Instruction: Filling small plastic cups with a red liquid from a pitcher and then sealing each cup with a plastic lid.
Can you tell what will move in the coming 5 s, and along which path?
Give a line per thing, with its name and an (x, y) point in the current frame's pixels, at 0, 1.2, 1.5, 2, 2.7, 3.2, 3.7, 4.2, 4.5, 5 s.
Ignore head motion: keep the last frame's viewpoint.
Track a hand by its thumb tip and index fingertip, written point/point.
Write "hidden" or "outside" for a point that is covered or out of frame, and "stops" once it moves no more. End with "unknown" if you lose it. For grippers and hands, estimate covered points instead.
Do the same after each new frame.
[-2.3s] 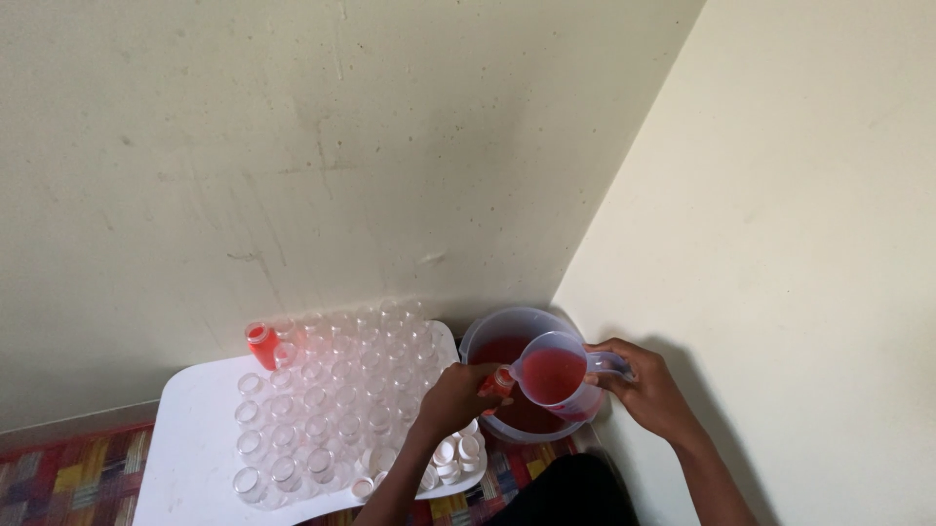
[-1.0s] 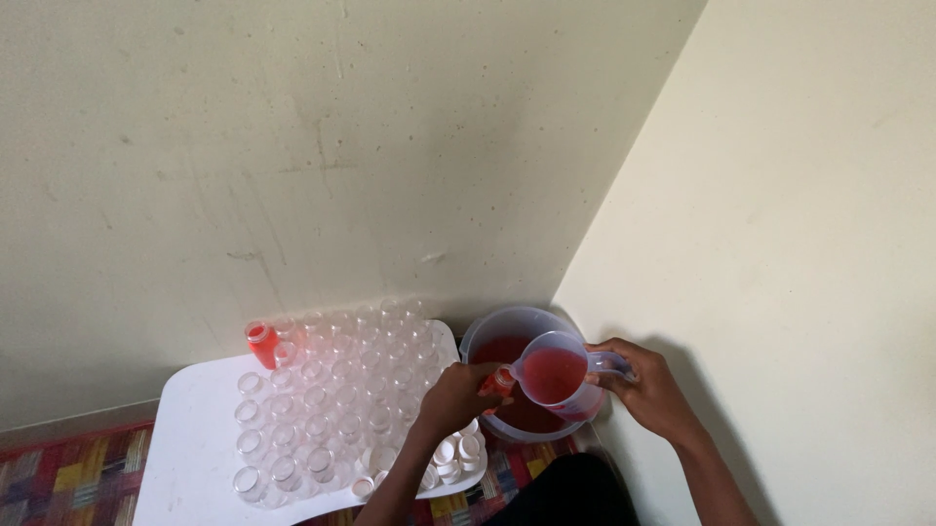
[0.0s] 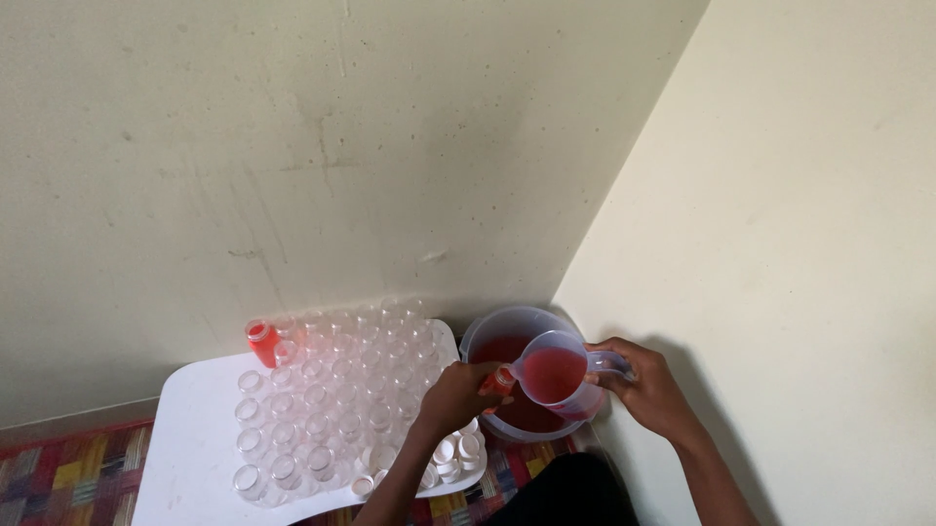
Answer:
translucent plastic measuring jug: (559, 373) (558, 374) (559, 374) (557, 374) (553, 382) (540, 387) (534, 395) stops
right hand: (586, 378)/(584, 354) (584, 379)/(583, 356) (586, 378)/(583, 356) (584, 379)/(583, 354) (583, 393)/(591, 381) (553, 417)/(566, 409) (541, 438)/(553, 429) (540, 425)/(556, 435) stops

